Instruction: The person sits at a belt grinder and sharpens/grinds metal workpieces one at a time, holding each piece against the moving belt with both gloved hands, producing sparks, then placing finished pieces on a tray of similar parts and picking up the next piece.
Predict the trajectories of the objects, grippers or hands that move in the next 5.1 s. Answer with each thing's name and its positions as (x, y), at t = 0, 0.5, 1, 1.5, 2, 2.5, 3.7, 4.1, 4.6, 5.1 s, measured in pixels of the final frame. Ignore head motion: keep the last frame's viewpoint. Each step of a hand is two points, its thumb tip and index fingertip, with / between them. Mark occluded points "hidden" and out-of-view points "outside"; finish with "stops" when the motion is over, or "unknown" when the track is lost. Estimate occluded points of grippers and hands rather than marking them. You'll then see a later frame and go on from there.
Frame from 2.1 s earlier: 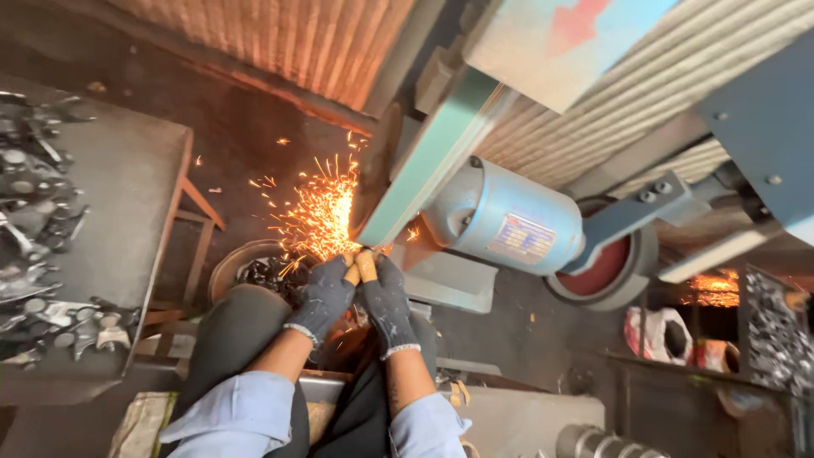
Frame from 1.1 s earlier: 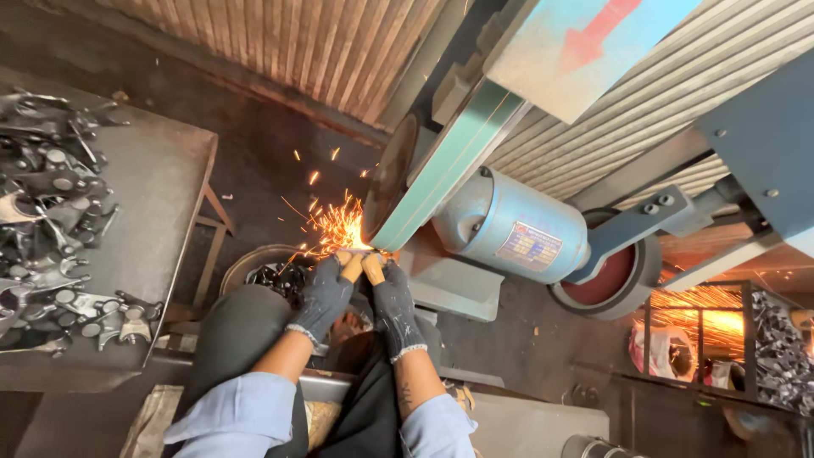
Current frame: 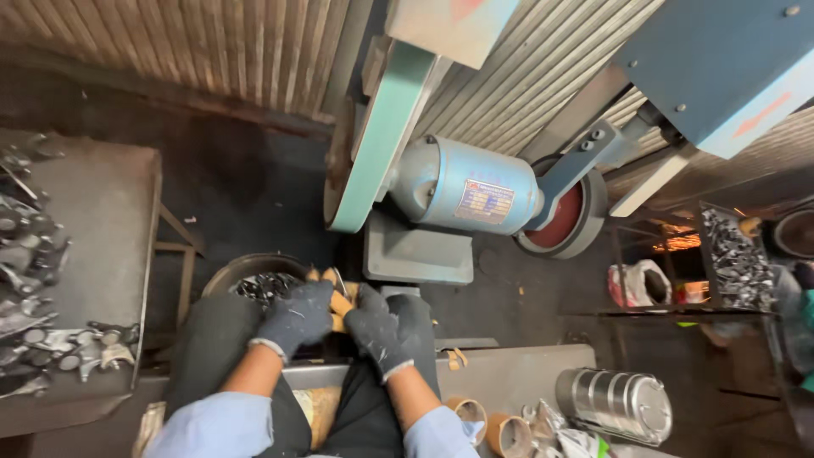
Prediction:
forked metal workpiece: (338, 282) (339, 254) (339, 266) (340, 294) (339, 250) (343, 272) (365, 239) (349, 248) hidden hidden
left hand: (338, 310)/(333, 280) (345, 240)/(353, 245) (352, 279)/(355, 259) (355, 328)/(335, 286) (345, 251)/(357, 250) (344, 281)/(354, 263) (370, 255)/(367, 260) (310, 245)/(316, 224) (59, 251)/outside (302, 304)/(294, 293)
right hand: (341, 297)/(341, 291) (339, 265)/(335, 245) (328, 284)/(326, 255) (335, 320)/(326, 304) (329, 262)/(323, 248) (353, 266)/(336, 260) (374, 230)/(364, 228) (367, 251)/(358, 247) (267, 330)/(267, 309) (333, 301)/(326, 289)

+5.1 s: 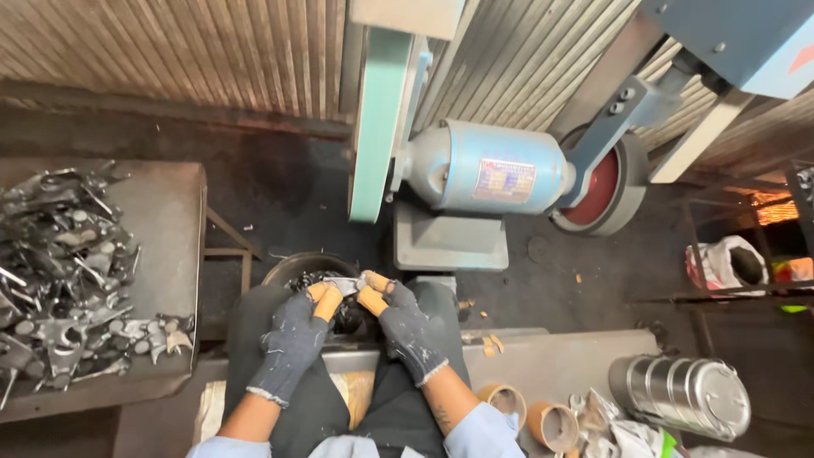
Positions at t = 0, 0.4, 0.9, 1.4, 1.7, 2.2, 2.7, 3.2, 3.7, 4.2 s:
forked metal workpiece: (345, 285) (352, 278) (360, 235) (363, 236) (373, 238) (394, 239) (371, 234) (370, 239) (378, 241) (365, 236)
left hand: (334, 294)/(328, 285) (348, 292)/(344, 277) (359, 252)/(358, 248) (361, 232)/(366, 237) (369, 234)/(367, 229) (388, 244)/(391, 242) (365, 249)/(365, 239) (369, 248)/(369, 235) (369, 248)/(368, 238) (356, 242)/(361, 228)
right hand: (362, 290)/(356, 279) (366, 270)/(352, 265) (366, 231)/(346, 233) (374, 241)/(369, 246) (375, 236)/(372, 241) (407, 238)/(405, 236) (368, 246)/(370, 240) (373, 243)/(372, 245) (374, 244)/(367, 236) (371, 239)/(365, 240)

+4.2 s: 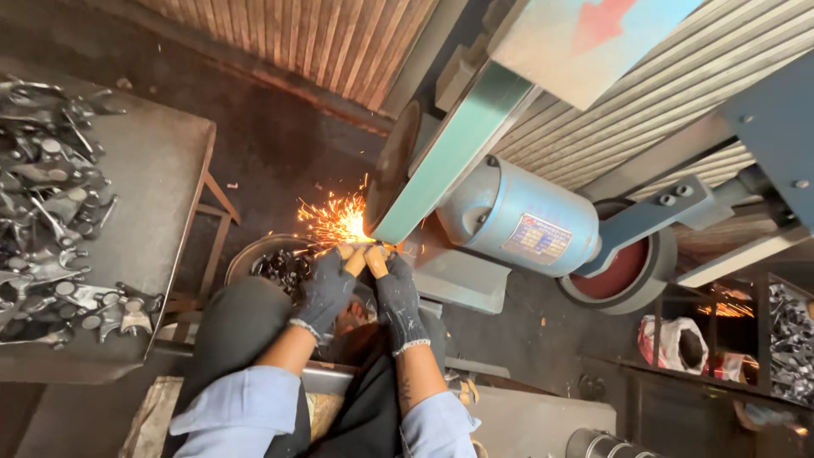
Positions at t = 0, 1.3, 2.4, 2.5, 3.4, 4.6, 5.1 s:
forked metal workpiece: (369, 247) (369, 294) (372, 310) (369, 321) (371, 280) (394, 246) hidden
left hand: (360, 253)/(368, 238) (363, 325)/(374, 269) (380, 339)/(366, 283) (380, 356)/(376, 308) (379, 306)/(392, 275) (399, 267)/(405, 260) (116, 196)/(109, 179)
right hand: (374, 252)/(366, 249) (373, 307)/(382, 298) (357, 331)/(347, 309) (361, 348)/(358, 311) (390, 279)/(373, 267) (413, 237)/(400, 234) (371, 289)/(368, 269)

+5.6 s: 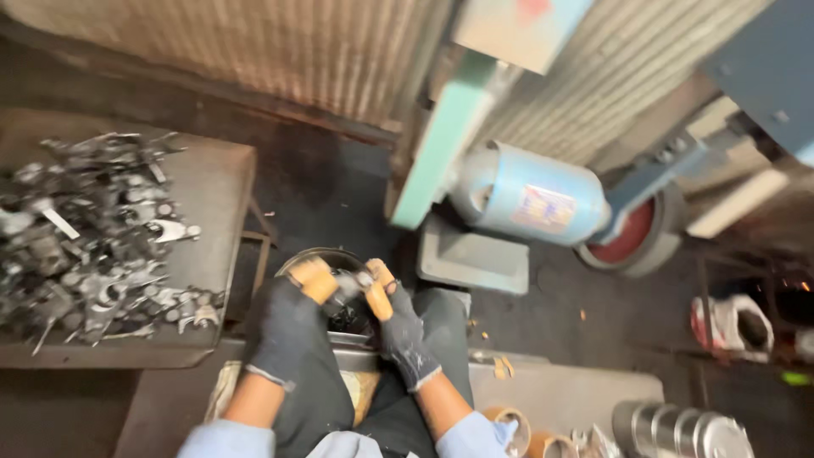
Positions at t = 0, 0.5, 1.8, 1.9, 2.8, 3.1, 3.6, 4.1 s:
forked metal workpiece: (348, 282) (392, 250) (414, 250) (417, 250) (391, 242) (397, 247) stops
left hand: (326, 289)/(322, 272) (386, 259)/(383, 255) (408, 255)/(402, 248) (406, 260)/(404, 251) (380, 257)/(384, 242) (393, 257)/(393, 246) (394, 252)/(387, 243) (393, 251)/(400, 242)
right hand: (374, 287)/(368, 276) (397, 244)/(379, 248) (419, 247)/(412, 247) (420, 245)/(414, 246) (390, 245)/(391, 246) (399, 250)/(397, 257) (405, 247)/(390, 244) (396, 244)/(396, 245)

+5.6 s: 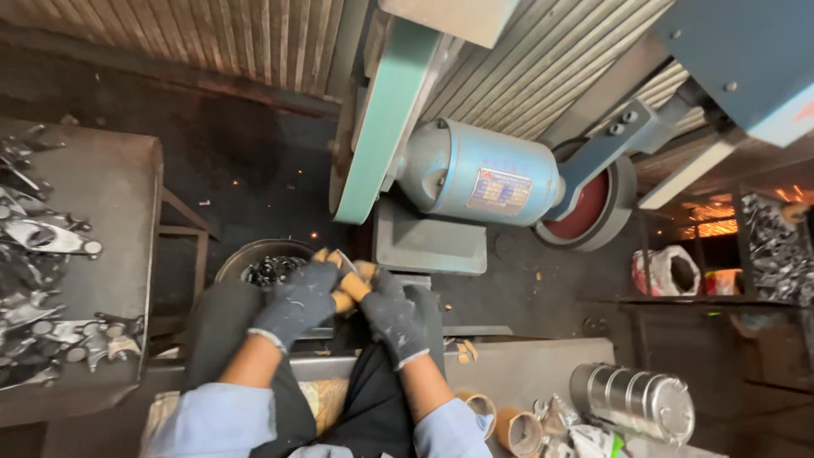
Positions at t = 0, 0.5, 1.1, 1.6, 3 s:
forked metal workpiece: (347, 266) (345, 248) (343, 275) (356, 281) (348, 229)
left hand: (346, 287)/(341, 259) (362, 268)/(366, 247) (337, 297)/(340, 248) (360, 306)/(359, 273) (342, 243)/(338, 226)
right hand: (345, 280)/(346, 268) (350, 263)/(335, 241) (333, 289)/(338, 272) (365, 297)/(350, 281) (354, 232)/(347, 238)

